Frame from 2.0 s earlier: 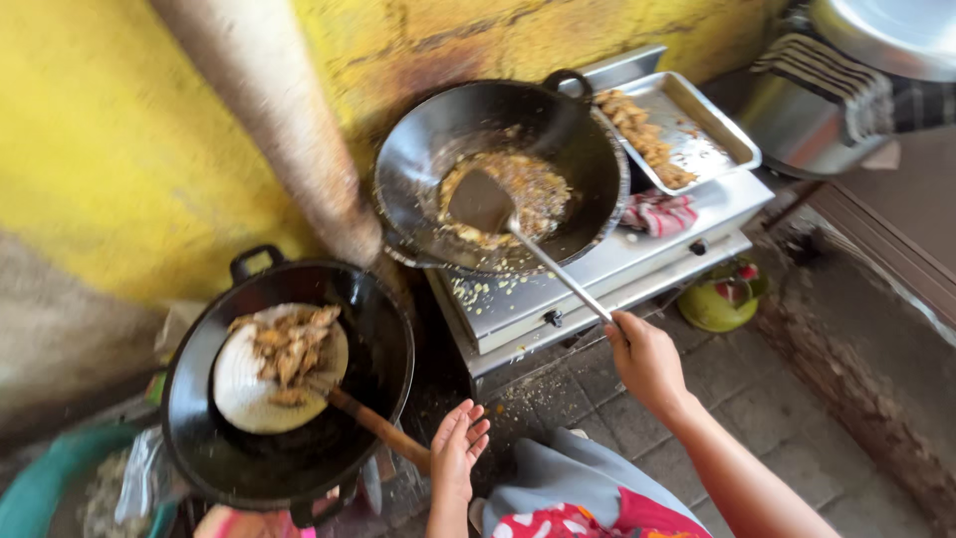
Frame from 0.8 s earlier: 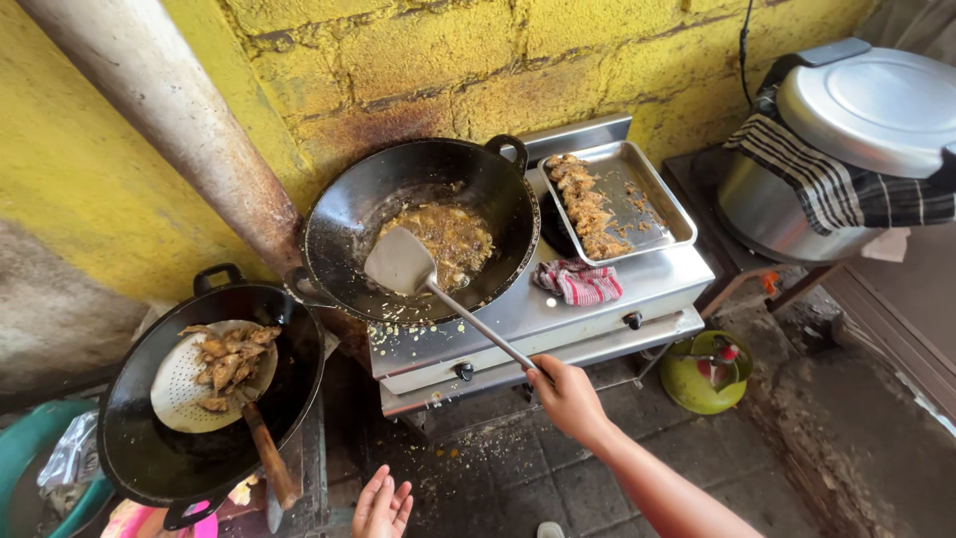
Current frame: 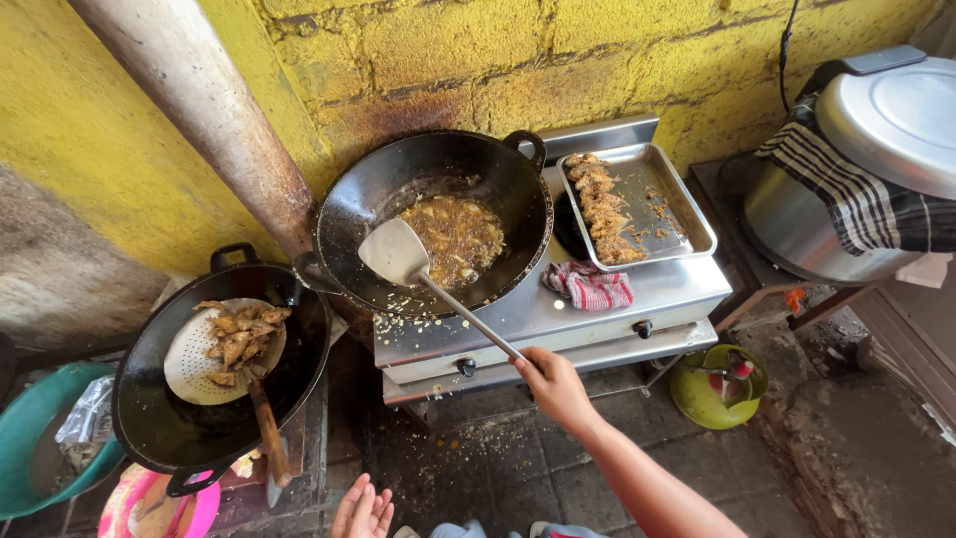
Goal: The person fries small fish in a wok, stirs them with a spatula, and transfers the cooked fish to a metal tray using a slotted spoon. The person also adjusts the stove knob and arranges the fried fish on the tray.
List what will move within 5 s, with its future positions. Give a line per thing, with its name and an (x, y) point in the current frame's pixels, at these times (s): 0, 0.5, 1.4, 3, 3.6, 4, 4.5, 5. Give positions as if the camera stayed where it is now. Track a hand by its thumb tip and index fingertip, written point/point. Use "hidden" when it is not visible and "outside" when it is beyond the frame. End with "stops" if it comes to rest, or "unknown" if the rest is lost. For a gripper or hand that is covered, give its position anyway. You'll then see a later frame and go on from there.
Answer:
long-handled metal spatula: (442, 294) (430, 275) (336, 310) (298, 397) (445, 255) (491, 263) (472, 279) (471, 282)
left hand: (368, 488)/(366, 476) (357, 481)/(355, 468) (276, 492)/(287, 482) unknown
right hand: (516, 361)/(513, 363) (503, 346)/(499, 347) (399, 382)/(404, 380) (353, 438)/(364, 425) (508, 326)/(519, 311) (539, 303)/(547, 298) (517, 317)/(522, 311) (516, 324)/(524, 319)

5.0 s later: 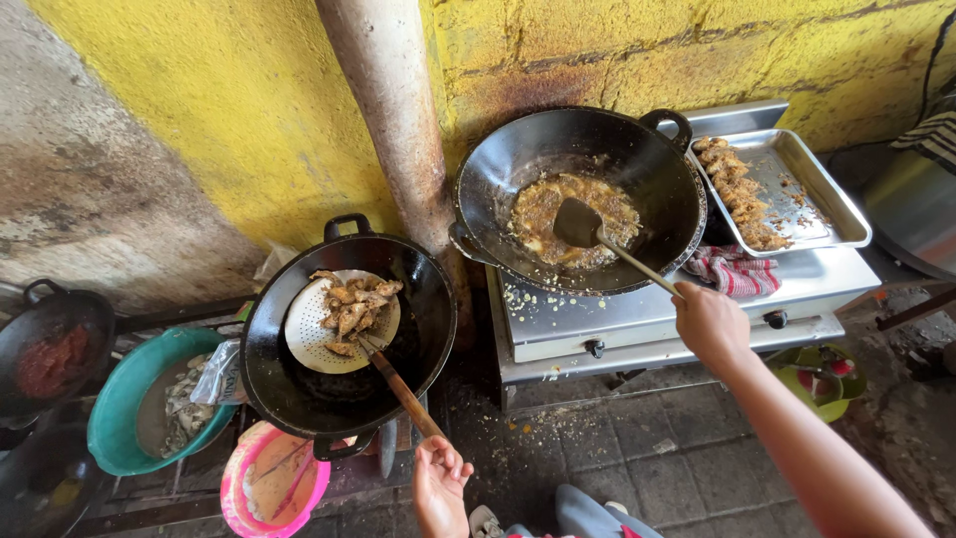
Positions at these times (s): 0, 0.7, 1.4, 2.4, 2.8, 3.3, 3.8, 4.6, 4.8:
long-handled metal spatula: (621, 253) (631, 225) (627, 240) (637, 250) (626, 244) (618, 250) (609, 256) (612, 247) (629, 252)
left hand: (417, 449)/(442, 446) (415, 448)/(438, 445) (416, 447)/(440, 446) (424, 445)/(446, 444) (430, 439)/(452, 438) stops
right hand: (676, 297)/(680, 293) (679, 272)/(685, 274) (679, 276)/(681, 272) (710, 267)/(708, 272) (682, 262)/(687, 261) (668, 266)/(671, 266) (659, 271)/(660, 276) (672, 271)/(668, 276) (680, 268)/(685, 270)

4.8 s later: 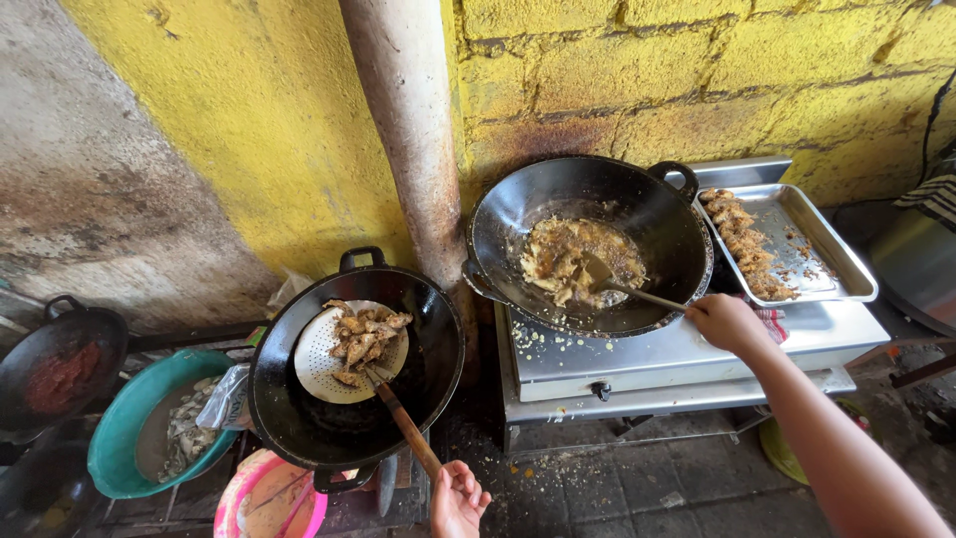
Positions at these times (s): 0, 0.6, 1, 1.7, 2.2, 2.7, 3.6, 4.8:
long-handled metal spatula: (636, 293) (613, 293) (613, 302) (622, 283) (587, 286) (591, 287) (709, 245) (676, 269)
left hand: (441, 469)/(463, 468) (444, 463)/(466, 464) (445, 462)/(467, 463) (446, 457)/(469, 459) (447, 455)/(470, 458) (444, 454)/(466, 456) (485, 439)/(506, 439) (508, 470)/(528, 468)
right hand: (686, 311)/(691, 312) (659, 302)/(661, 312) (664, 313)/(661, 324) (678, 300)/(684, 305) (654, 318)/(664, 324) (657, 322)/(665, 327) (756, 246)/(752, 248) (733, 287)/(738, 289)

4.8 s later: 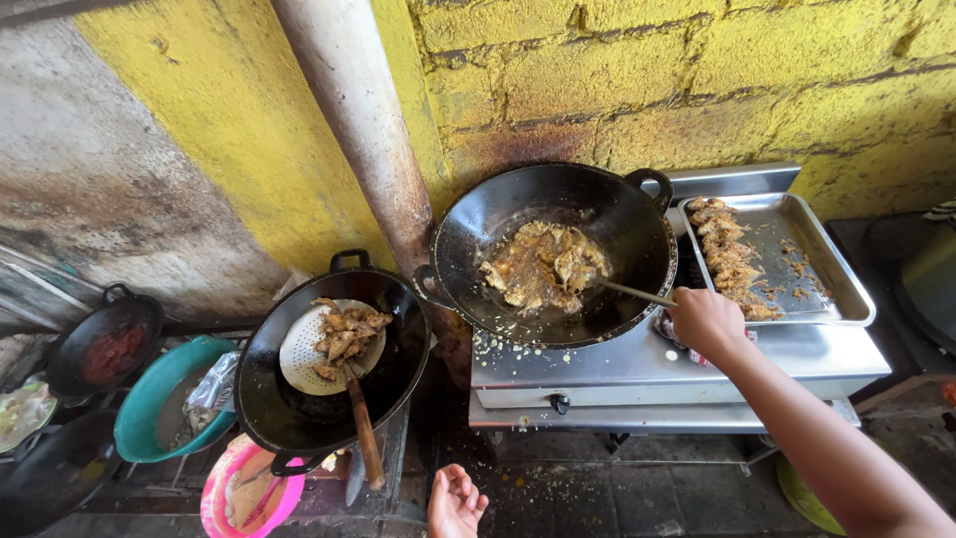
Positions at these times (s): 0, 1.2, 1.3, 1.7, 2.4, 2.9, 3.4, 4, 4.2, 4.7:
long-handled metal spatula: (618, 287) (649, 288) (654, 289) (655, 281) (652, 266) (650, 237) (613, 250) (598, 253) (607, 250) (626, 246)
left hand: (438, 472)/(459, 472) (446, 469)/(467, 471) stops
right hand: (673, 309)/(681, 311) (714, 313)/(724, 321) (719, 314)/(731, 321) (725, 308)/(732, 314) (710, 290)/(718, 290) (701, 255)/(699, 266) (668, 271)/(666, 283) (649, 274)/(651, 280) (653, 272)/(657, 274) (683, 267)/(683, 274)

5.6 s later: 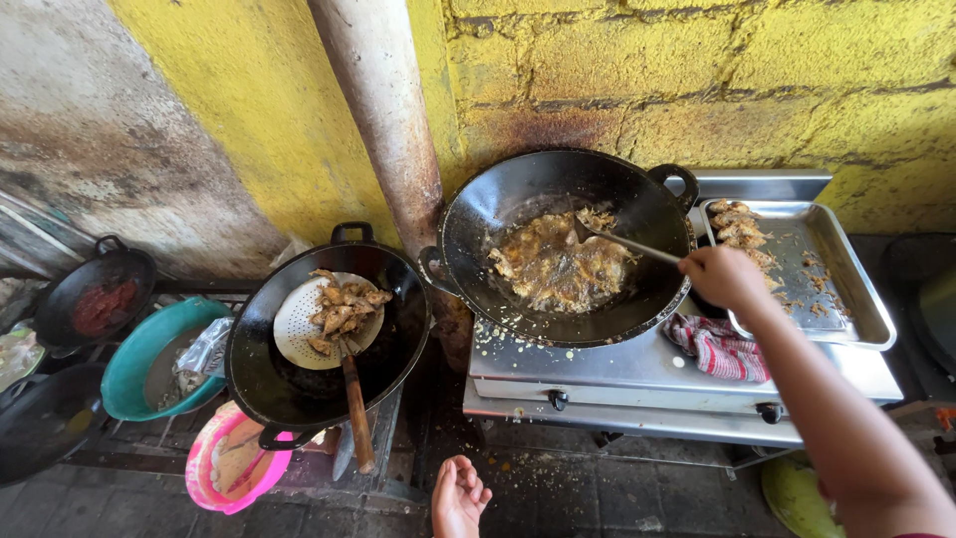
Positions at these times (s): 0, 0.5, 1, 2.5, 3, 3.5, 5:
long-handled metal spatula: (627, 244) (656, 264) (651, 278) (648, 295) (709, 283) (676, 285) (662, 261)
left hand: (448, 461)/(466, 464) (462, 457)/(480, 460) (452, 459)/(471, 461) (466, 454)/(484, 461) (473, 449)/(492, 456) stops
right hand: (678, 263)/(685, 267) (698, 211)/(702, 208) (719, 268)/(713, 263) (723, 330)/(738, 334) (782, 327)/(785, 341) (742, 317)/(749, 326) (727, 284)/(739, 284)

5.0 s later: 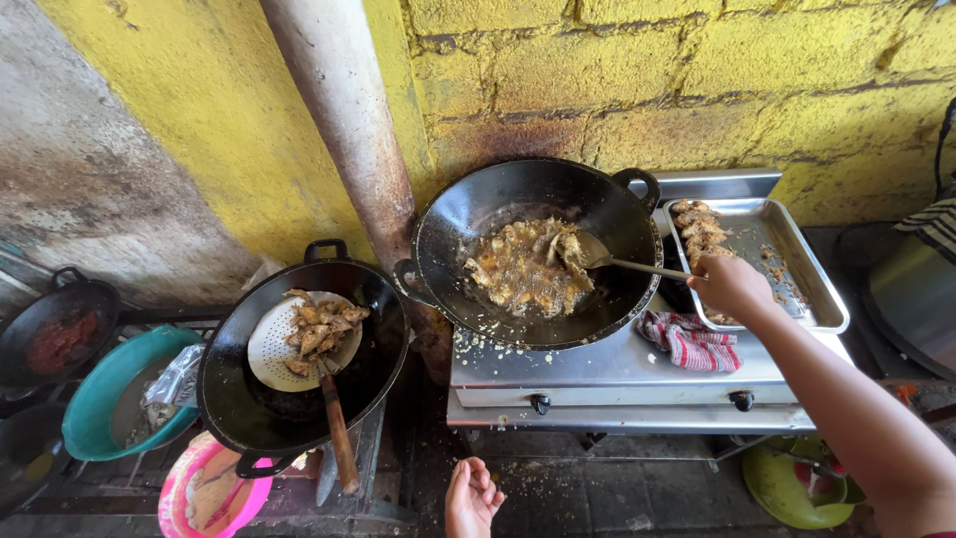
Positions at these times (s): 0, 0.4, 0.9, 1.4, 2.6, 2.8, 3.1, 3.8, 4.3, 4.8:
long-handled metal spatula: (627, 265) (635, 272) (663, 254) (612, 240) (577, 279) (587, 273) (599, 235) (601, 231) (597, 245) (589, 230)
left hand: (461, 462)/(480, 467) (466, 465)/(484, 469) (465, 464)/(484, 470) (455, 473)/(474, 478) (445, 478)/(464, 481) (446, 477)/(464, 479) (446, 481)/(464, 484) stops
right hand: (688, 282)/(699, 281) (709, 287)/(723, 290) (729, 275)/(738, 283) (669, 262)/(677, 257) (649, 290)/(654, 288) (660, 292)/(662, 290) (666, 264)/(660, 259) (643, 239)/(641, 239) (646, 250)/(641, 249) (640, 242)/(634, 238)

